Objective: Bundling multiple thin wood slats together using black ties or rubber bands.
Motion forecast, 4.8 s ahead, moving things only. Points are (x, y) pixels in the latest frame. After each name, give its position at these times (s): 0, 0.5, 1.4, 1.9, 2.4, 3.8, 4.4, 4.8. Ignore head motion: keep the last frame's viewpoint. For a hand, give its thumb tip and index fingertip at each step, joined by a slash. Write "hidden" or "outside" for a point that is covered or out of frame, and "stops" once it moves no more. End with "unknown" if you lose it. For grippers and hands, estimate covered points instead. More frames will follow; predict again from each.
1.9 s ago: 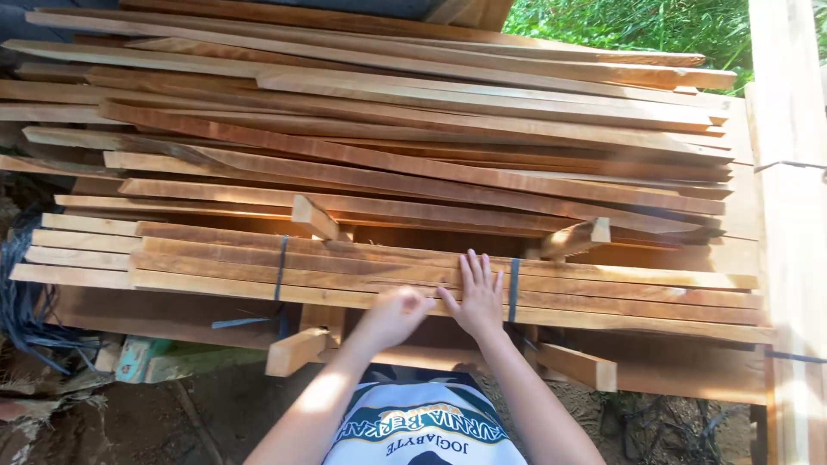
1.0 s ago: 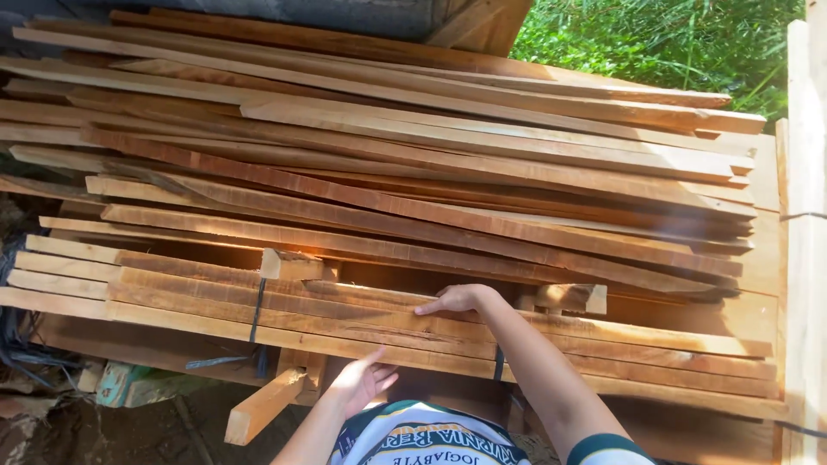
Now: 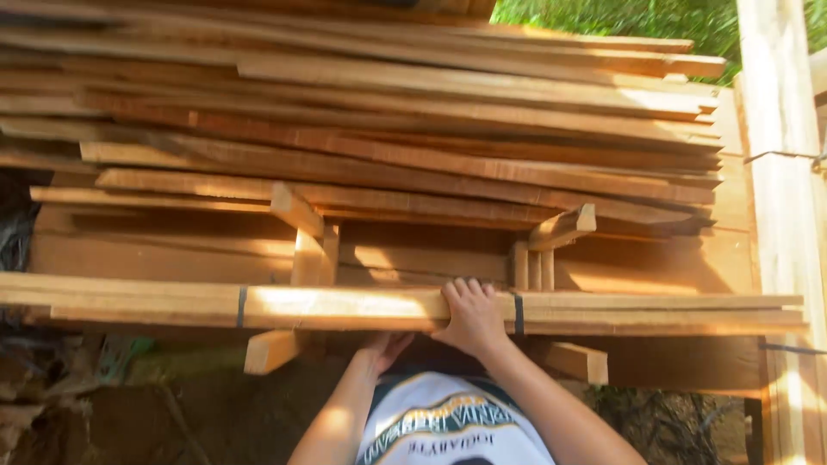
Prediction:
bundle of wood slats tied with black ties: (381, 310) (374, 298) (379, 301) (377, 297) (362, 301) (356, 300) (379, 298) (381, 292)
left hand: (397, 310)/(398, 307) (461, 330)/(458, 317) (498, 277)/(470, 280) (522, 288)/(492, 293) (503, 283)/(476, 288) (180, 292)/(238, 286) (254, 333)/(280, 335) (357, 328)/(369, 336)
right hand: (432, 332)/(447, 289) (464, 327)/(472, 281) (524, 277)/(504, 301) (535, 282)/(500, 294) (537, 297)/(484, 304) (220, 288)/(260, 275) (310, 259)/(333, 272) (419, 275)/(445, 276)

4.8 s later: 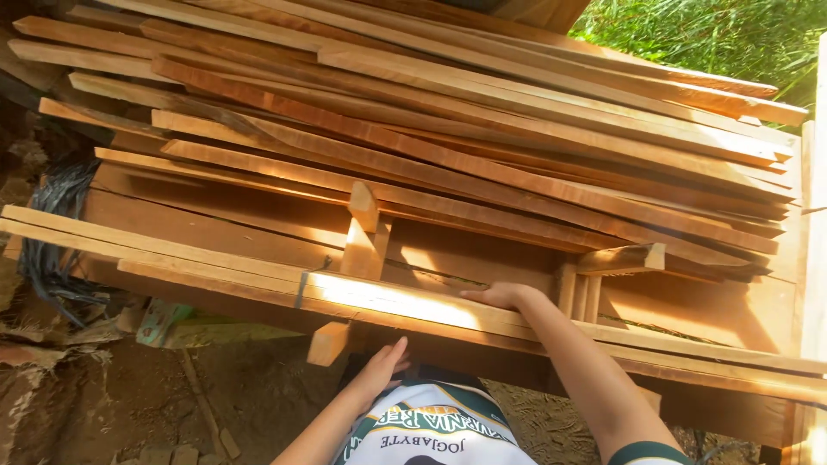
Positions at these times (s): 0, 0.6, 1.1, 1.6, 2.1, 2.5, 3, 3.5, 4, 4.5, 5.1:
bundle of wood slats tied with black ties: (433, 310) (425, 303) (435, 279) (432, 275) (441, 284) (458, 291) (459, 286) (442, 283) stops
left hand: (399, 341)/(406, 348) (420, 292)/(432, 306) (422, 288)/(433, 293) (429, 293)/(422, 313) (536, 280)/(520, 265) (558, 295)/(519, 280) (564, 297)/(524, 284) (501, 298)/(495, 263) (452, 250)/(434, 260) (459, 251)/(445, 253) (465, 284)/(449, 252)
right hand: (463, 294)/(484, 297) (452, 286)/(463, 297) (458, 258)/(483, 273) (478, 250)/(476, 248) (555, 330)/(521, 328) (584, 319)/(551, 306) (584, 319)/(553, 308) (525, 325)/(511, 341) (505, 256)/(514, 273) (505, 256)/(514, 273) (504, 253)/(514, 281)

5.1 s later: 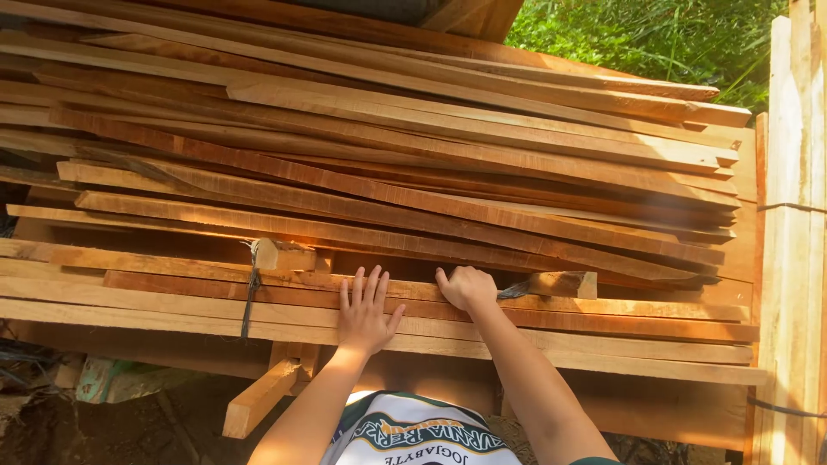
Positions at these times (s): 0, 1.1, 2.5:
bundle of wood slats tied with black ties: (377, 316) (349, 303) (369, 308)
left hand: (403, 307)/(386, 274) (195, 290)/(209, 317) (208, 339)/(231, 334)
right hand: (441, 271)/(456, 297) (213, 284)/(240, 254) (396, 341)/(396, 331)

